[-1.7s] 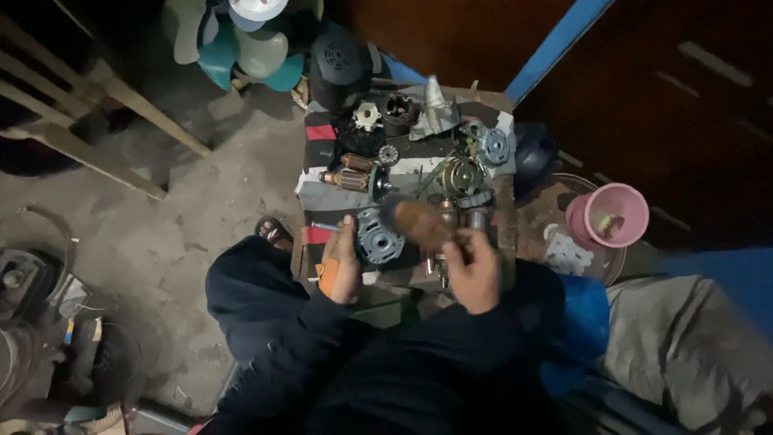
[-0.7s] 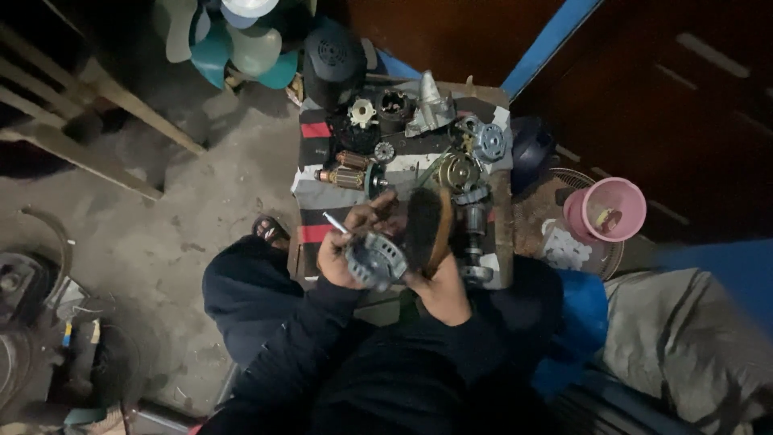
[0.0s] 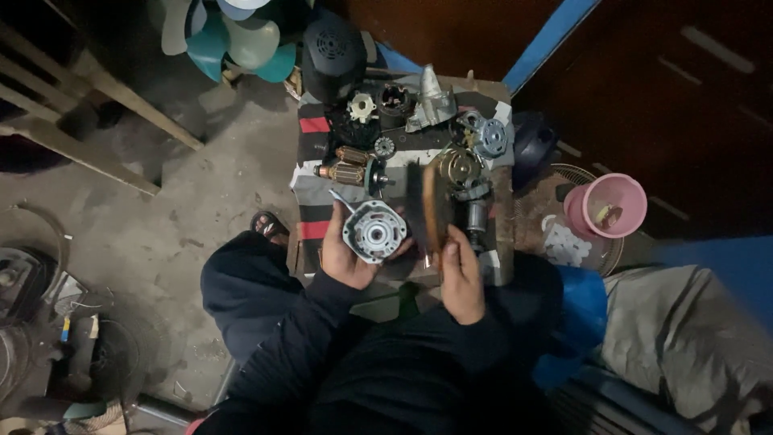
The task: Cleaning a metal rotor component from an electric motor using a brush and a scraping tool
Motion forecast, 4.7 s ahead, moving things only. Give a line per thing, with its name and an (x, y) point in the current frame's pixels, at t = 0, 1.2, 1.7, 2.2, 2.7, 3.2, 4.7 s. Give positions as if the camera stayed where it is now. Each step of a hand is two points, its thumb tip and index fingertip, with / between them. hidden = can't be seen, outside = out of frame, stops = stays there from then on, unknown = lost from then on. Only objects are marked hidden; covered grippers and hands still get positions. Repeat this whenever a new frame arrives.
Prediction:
metal motor end cover with rod: (376, 232) (365, 231) (354, 219) (369, 231) (365, 235) (364, 231) (378, 246)
wooden brush with black bristles: (426, 208) (390, 233) (442, 211) (419, 230) (403, 246) (409, 243) (439, 251)
left hand: (333, 202)/(380, 203) (335, 188)/(359, 194) (311, 195)/(358, 187) (340, 214)/(364, 194) (301, 222)/(377, 198) (328, 247)/(376, 209) (330, 195)/(393, 221)
right hand: (441, 245)/(439, 224) (414, 262)/(417, 239) (473, 239)/(454, 241) (442, 261)/(445, 239) (426, 258)/(434, 243) (435, 257)/(445, 239) (469, 251)/(475, 228)

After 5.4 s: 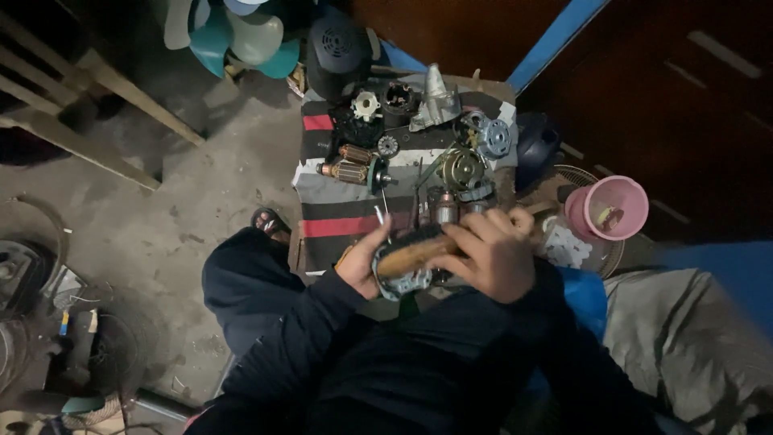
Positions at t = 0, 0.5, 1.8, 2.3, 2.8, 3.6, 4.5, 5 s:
metal motor end cover with rod: (400, 268) (392, 260) (363, 236) (350, 228) (364, 241) (374, 230) (390, 219) (379, 241)
wooden brush with black bristles: (415, 254) (415, 244) (425, 230) (413, 224) (385, 240) (392, 243) (426, 230) (408, 249)
left hand: (386, 219)/(418, 231) (355, 215)/(393, 217) (316, 214)/(348, 196) (298, 205)/(340, 186) (316, 222)/(366, 194) (345, 203)/(378, 198) (379, 206)/(376, 198) (346, 204)/(379, 206)
right hand: (431, 265)/(449, 228) (424, 257)/(452, 238) (437, 236)/(455, 245) (425, 238)/(441, 244) (401, 253)/(412, 266) (414, 253)/(418, 272) (449, 236)/(444, 248) (420, 258)/(434, 270)

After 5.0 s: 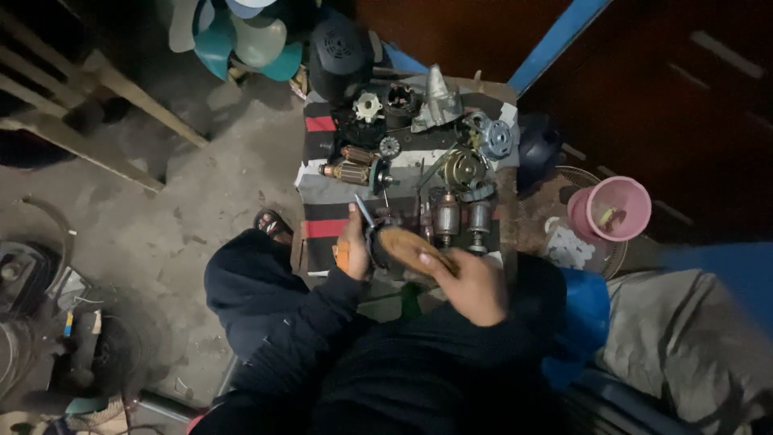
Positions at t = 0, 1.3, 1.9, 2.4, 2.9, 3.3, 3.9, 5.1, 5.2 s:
metal motor end cover with rod: (380, 242) (388, 262) (379, 241) (377, 247) (378, 253) (380, 244) (405, 258) (390, 240) (387, 249)
wooden brush with black bristles: (409, 249) (414, 266) (399, 240) (416, 244) (407, 259) (462, 196) (443, 204) (377, 273) (413, 232)
left hand: (347, 205)/(381, 206) (371, 209)/(394, 220) (355, 217)/(382, 220) (365, 220)/(385, 227) (368, 233)/(383, 240) (359, 223)/(384, 226) (367, 246)/(354, 216) (357, 222)/(403, 241) (355, 228)/(398, 235)
right hand: (422, 258)/(436, 271) (430, 273)/(450, 260) (412, 247)/(425, 262) (430, 256)/(446, 250) (430, 259)/(448, 243) (476, 219)/(476, 225) (427, 248)/(429, 226) (400, 288)/(421, 260) (424, 259)/(443, 236)

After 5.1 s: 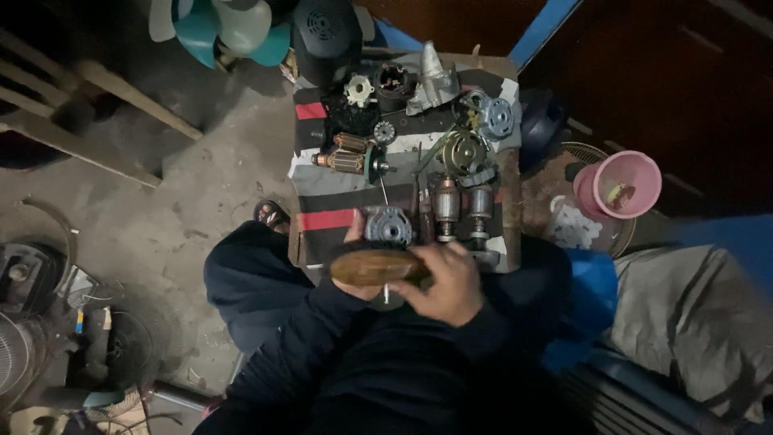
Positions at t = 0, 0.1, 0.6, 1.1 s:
metal motor end cover with rod: (388, 230) (384, 240) (373, 228) (369, 246)
wooden brush with black bristles: (374, 266) (410, 222) (395, 270) (402, 238)
left hand: (352, 213)/(401, 231) (350, 220)/(395, 224) (341, 213)/(376, 209) (349, 231)/(376, 226)
right hand: (399, 281)/(419, 250) (422, 249)/(441, 225) (412, 280)/(428, 251) (427, 254)/(439, 242)

